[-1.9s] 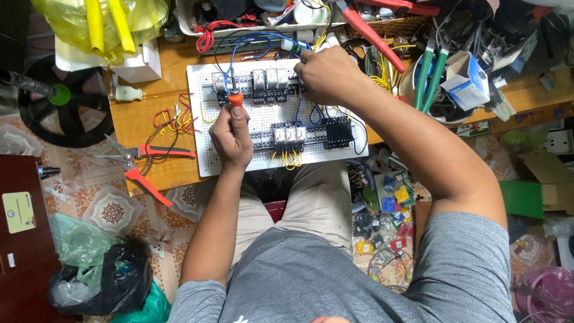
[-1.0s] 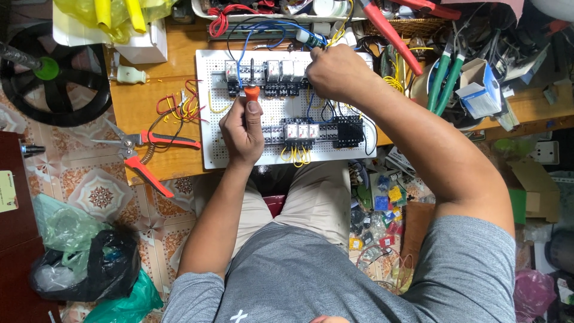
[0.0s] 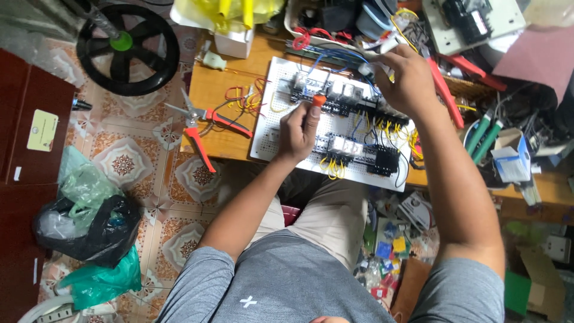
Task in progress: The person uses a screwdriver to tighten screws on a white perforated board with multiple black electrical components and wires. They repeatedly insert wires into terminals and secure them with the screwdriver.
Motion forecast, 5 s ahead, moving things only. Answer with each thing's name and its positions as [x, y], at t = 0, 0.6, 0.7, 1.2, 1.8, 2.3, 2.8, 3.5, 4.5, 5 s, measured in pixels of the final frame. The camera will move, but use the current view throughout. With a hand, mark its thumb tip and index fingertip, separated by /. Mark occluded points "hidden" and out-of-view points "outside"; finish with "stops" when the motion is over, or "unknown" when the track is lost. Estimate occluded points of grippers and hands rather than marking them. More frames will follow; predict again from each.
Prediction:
orange and blue screwdriver: [319, 100] [303, 115] stops
small clear plastic terminal cover: [385, 72] hidden hidden hidden hidden [279, 58] stops
left hand: [315, 112]/[318, 117] [302, 126]/[309, 127] [301, 126]/[308, 126] [301, 125]/[309, 128] [298, 122]/[309, 126] [298, 123]/[309, 126] stops
right hand: [375, 66]/[370, 59] [265, 54]/[267, 58] [277, 54]/[267, 55] [261, 60]/[261, 58] [269, 50]/[264, 44] [318, 106]/[324, 87] [312, 88]/[326, 96] [312, 87]/[323, 88] [320, 88]/[321, 70] [316, 89]/[320, 84]

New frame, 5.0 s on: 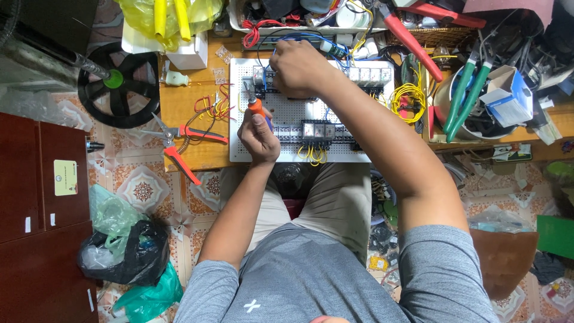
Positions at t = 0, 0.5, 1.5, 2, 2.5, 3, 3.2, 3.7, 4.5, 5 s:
orange and blue screwdriver: [256, 107] [256, 107] [256, 108] [257, 109] [257, 109] [224, 119] [209, 123] [217, 114] stops
small clear plastic terminal cover: hidden hidden hidden hidden [205, 44] [222, 52] stops
left hand: [257, 117]/[270, 120] [256, 118]/[270, 119] [255, 120]/[269, 119] [256, 120]/[269, 120] [256, 120]/[270, 120] [223, 130]/[243, 119] [207, 131]/[229, 122] [216, 122]/[232, 120] stops
right hand: [275, 78]/[280, 72] [264, 82]/[277, 74] [242, 45]/[253, 46] [215, 70]/[222, 69] [226, 62]/[217, 62] [261, 101]/[262, 102] [269, 144]/[266, 126] [257, 139]/[261, 127] [254, 132]/[264, 127] [259, 123]/[263, 108]

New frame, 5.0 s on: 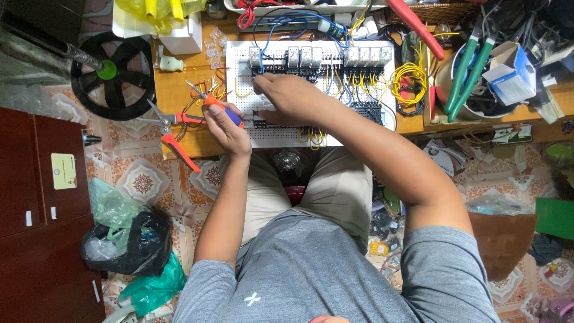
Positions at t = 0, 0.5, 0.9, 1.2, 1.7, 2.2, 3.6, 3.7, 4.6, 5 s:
right hand: [256, 108]/[260, 93] [264, 126]/[270, 113] [265, 118]/[274, 115] [262, 115]/[275, 115] [260, 116]/[269, 105] [277, 120]/[284, 113] [277, 115]/[290, 117] [277, 115]/[291, 118] [291, 113]/[300, 112] [292, 115]/[299, 116]

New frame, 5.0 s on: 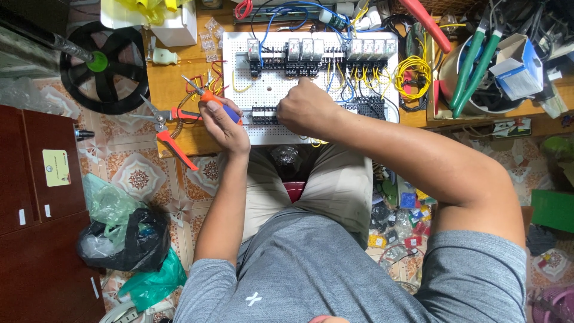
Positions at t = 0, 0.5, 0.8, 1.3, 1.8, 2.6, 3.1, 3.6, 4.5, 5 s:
long clear plastic terminal cover: hidden hidden hidden [261, 62] [239, 52] [213, 39] stops
short clear plastic terminal cover: hidden hidden hidden hidden hidden hidden [346, 112] hidden hidden [353, 97]
right hand: [292, 112]/[300, 113] [287, 112]/[298, 109] [293, 115]/[306, 106] [252, 85]/[245, 48] [208, 61]/[211, 43] [221, 47]/[212, 14] [347, 128]/[349, 109] [335, 121]/[339, 104] [340, 116]/[341, 101] [356, 96]/[347, 90]

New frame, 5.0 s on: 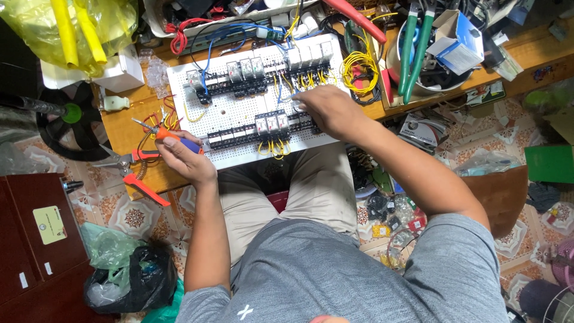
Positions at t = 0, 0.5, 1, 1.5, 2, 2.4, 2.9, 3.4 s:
short clear plastic terminal cover: [300, 105] hidden hidden hidden hidden hidden [226, 57] [141, 64]
right hand: [302, 104]/[293, 100] [304, 130]/[303, 116] [300, 130]/[295, 115] [304, 123]/[294, 114] [305, 124]/[298, 116] [303, 119]/[298, 115] [237, 67]/[219, 54] [151, 72]/[148, 75]

